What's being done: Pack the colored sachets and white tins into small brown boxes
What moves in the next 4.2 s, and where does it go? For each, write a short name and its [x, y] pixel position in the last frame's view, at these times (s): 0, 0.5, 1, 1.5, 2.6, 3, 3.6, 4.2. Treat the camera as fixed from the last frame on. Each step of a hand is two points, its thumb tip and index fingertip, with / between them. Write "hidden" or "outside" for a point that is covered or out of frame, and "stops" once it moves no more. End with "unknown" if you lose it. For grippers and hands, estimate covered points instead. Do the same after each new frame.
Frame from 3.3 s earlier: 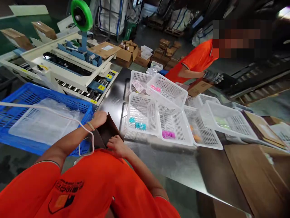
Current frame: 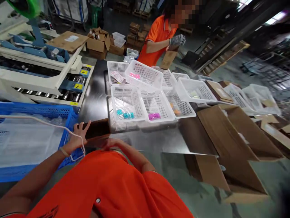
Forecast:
small brown cardboard box: [97, 132] [116, 138] [128, 136] [145, 139] [166, 134] [170, 133] stops
orange sachet: [172, 105] [172, 105] [172, 105] [172, 105] [176, 106] [170, 132] hidden hidden
left hand: [84, 139]/[88, 121] [104, 141]/[110, 126] [122, 137]/[122, 122] [135, 138]/[138, 123] [156, 136]/[161, 122] [161, 136]/[164, 122] [159, 138]/[165, 122] [160, 135]/[165, 123]
right hand: [98, 140]/[103, 142] [121, 113]/[119, 109] [131, 129]/[129, 122] [153, 115]/[154, 113] [181, 110]/[180, 109] [182, 112]/[179, 107] [193, 94]/[192, 93] [188, 103]/[189, 96]

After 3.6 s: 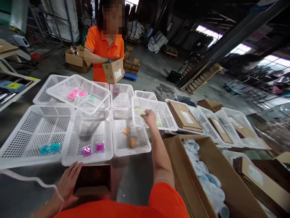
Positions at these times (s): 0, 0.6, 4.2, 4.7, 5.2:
small brown cardboard box: [93, 180] [93, 178] hidden hidden [102, 180]
white basket of pale green sachets: [155, 114] [152, 114] [133, 129] stops
pink sachet: hidden hidden [122, 107] [119, 115] [114, 132]
left hand: [77, 187]/[82, 163] [78, 182]/[87, 161] unknown
right hand: [140, 118]/[140, 116] [133, 129]/[136, 120] [125, 103]/[125, 104] unknown

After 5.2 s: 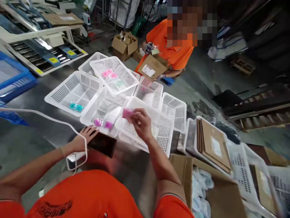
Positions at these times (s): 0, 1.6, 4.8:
small brown cardboard box: [101, 147] [43, 114] hidden
white basket of pink and mint sachets: [113, 75] [106, 91] [98, 101]
left hand: [89, 147]/[98, 131] [27, 117]/[31, 100] unknown
right hand: [129, 116]/[128, 117] [106, 109]/[103, 108] unknown

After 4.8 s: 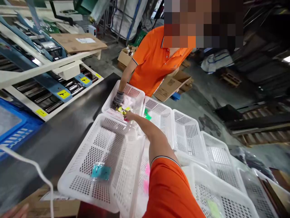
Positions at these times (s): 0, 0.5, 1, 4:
pink printed card: [116, 114] [116, 114] hidden [105, 90]

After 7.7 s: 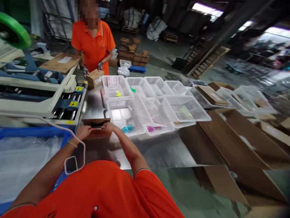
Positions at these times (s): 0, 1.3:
left hand: [93, 129]/[91, 132] [91, 138]/[94, 124]
right hand: [102, 127]/[104, 127] [108, 136]/[105, 127]

